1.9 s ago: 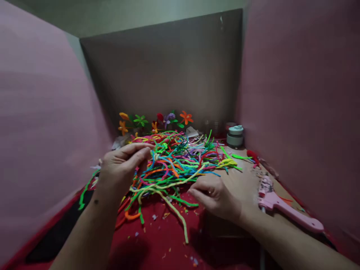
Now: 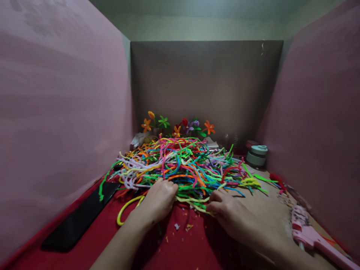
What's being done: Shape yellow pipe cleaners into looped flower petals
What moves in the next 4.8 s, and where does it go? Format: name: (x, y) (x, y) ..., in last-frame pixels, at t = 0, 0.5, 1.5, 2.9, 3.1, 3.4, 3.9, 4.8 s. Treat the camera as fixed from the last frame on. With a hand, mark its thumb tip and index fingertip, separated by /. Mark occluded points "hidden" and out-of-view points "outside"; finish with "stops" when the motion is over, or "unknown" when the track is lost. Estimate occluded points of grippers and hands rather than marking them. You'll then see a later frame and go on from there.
bright yellow pipe cleaner: hidden hidden hidden (205, 139) (214, 133) (231, 123) (250, 198) (203, 172)
left hand: (174, 192)/(173, 197) (161, 160)/(163, 161) (165, 155)/(169, 151) (169, 164)/(170, 163) (169, 163)/(170, 162) (174, 159)/(171, 149) (221, 183)/(229, 176) (215, 169)/(221, 174)
right hand: (216, 210)/(213, 220) (214, 190)/(210, 197) (188, 158)/(183, 159) (226, 134)/(223, 132) unknown

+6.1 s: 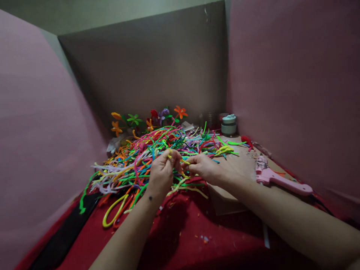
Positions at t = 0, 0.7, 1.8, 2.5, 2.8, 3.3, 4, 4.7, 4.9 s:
bright yellow pipe cleaner: (180, 160) (178, 170) (203, 154) (205, 160) (204, 160) (210, 165) (202, 174) (177, 160) (174, 163)
left hand: (178, 151)/(182, 159) (165, 145)/(174, 153) (179, 151)/(197, 167) (190, 165)/(203, 188) (183, 158)/(201, 176) (210, 186)/(220, 207) (179, 152)/(189, 152) (163, 146)/(167, 151) (153, 143)/(159, 149)
right hand: (186, 170)/(184, 174) (186, 175)/(180, 181) (214, 128)/(213, 127) (213, 128)/(220, 132) (216, 124)/(217, 128) (221, 124)/(230, 134) (199, 136)/(197, 143) (180, 168)/(183, 175) (182, 172)/(183, 183)

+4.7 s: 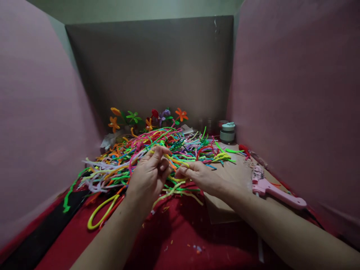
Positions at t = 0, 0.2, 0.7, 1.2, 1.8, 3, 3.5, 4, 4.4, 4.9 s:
bright yellow pipe cleaner: (177, 163) (173, 165) (169, 163) (170, 163) (170, 153) stops
left hand: (164, 146)/(168, 152) (154, 142)/(159, 149) (148, 141)/(154, 149) (141, 141)/(144, 145) (186, 162)/(189, 164) (183, 161)/(183, 166) (183, 162)/(180, 170) (183, 160)/(179, 171) (182, 161)/(179, 169) (183, 160)/(175, 172)
right hand: (178, 171)/(181, 178) (180, 175)/(181, 187) (181, 174)/(183, 188) (181, 173)/(184, 187) (183, 170)/(183, 180) (184, 166)/(182, 178) (184, 172)/(180, 175) (185, 168)/(181, 178) (180, 173)/(178, 181) (179, 173)/(180, 179)

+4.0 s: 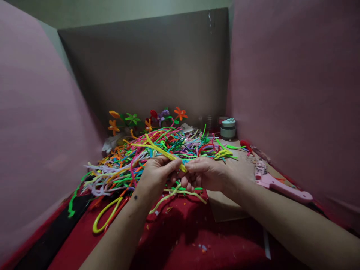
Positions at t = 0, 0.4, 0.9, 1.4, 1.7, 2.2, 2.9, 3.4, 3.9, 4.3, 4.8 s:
bright yellow pipe cleaner: (168, 156) (167, 154) (168, 155) (170, 158) (175, 162) (175, 160) (175, 159) (176, 160) (179, 162) (177, 169) (175, 163)
left hand: (183, 160)/(180, 171) (183, 161)/(180, 169) (183, 160)/(176, 173) (179, 158)/(172, 172) (183, 162)/(177, 172) (185, 163)/(177, 173) (186, 162)/(179, 170) (185, 160)/(179, 170) (181, 165)/(187, 164) (181, 171)/(187, 172) (184, 173)/(181, 180)
right hand: (186, 167)/(182, 178) (182, 173)/(180, 181) (180, 173)/(182, 179) (182, 176)/(186, 182) (182, 173)/(182, 177) (183, 176)/(180, 177) (182, 173)/(183, 175) (185, 170)/(185, 172) (187, 168)/(188, 171) (186, 173)/(188, 175) (185, 175)/(187, 179)

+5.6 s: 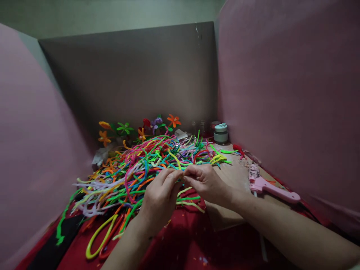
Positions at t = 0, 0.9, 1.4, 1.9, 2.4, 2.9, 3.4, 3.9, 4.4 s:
bright yellow pipe cleaner: (178, 164) (169, 206) (176, 175) (182, 171) (175, 175) (177, 177) (178, 183) (182, 186) (184, 192)
left hand: (179, 183)/(185, 176) (176, 180)/(176, 185) (180, 186)/(181, 186) (178, 189)/(182, 192) (171, 177)/(172, 178) (169, 181)/(171, 186) (177, 181)/(177, 188) (178, 178)/(179, 182) (179, 178)/(179, 184)
right hand: (184, 178)/(186, 185) (185, 184)/(186, 192) (185, 177)/(184, 183) (181, 183)/(183, 190) (179, 182)/(184, 188) (182, 177)/(187, 188) (179, 184)/(180, 191) (178, 189)/(179, 194) (175, 192)/(181, 197)

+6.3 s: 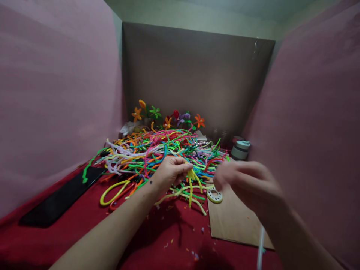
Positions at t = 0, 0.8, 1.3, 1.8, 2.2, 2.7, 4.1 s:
bright yellow pipe cleaner: (192, 178) (202, 170) (203, 177) (204, 175) (206, 173) (209, 174) (202, 178)
left hand: (194, 165)/(185, 174) (205, 178)/(202, 184) (205, 184)/(199, 194) (206, 184)/(198, 193) (206, 181)/(200, 194) (203, 186)/(208, 185) (198, 181)/(195, 185)
right hand: (208, 171)/(203, 174) (200, 172)/(199, 173) (207, 168)/(204, 168) (209, 166)/(207, 169) (205, 174)/(205, 174) (208, 170)/(210, 171) (205, 183)/(208, 186)

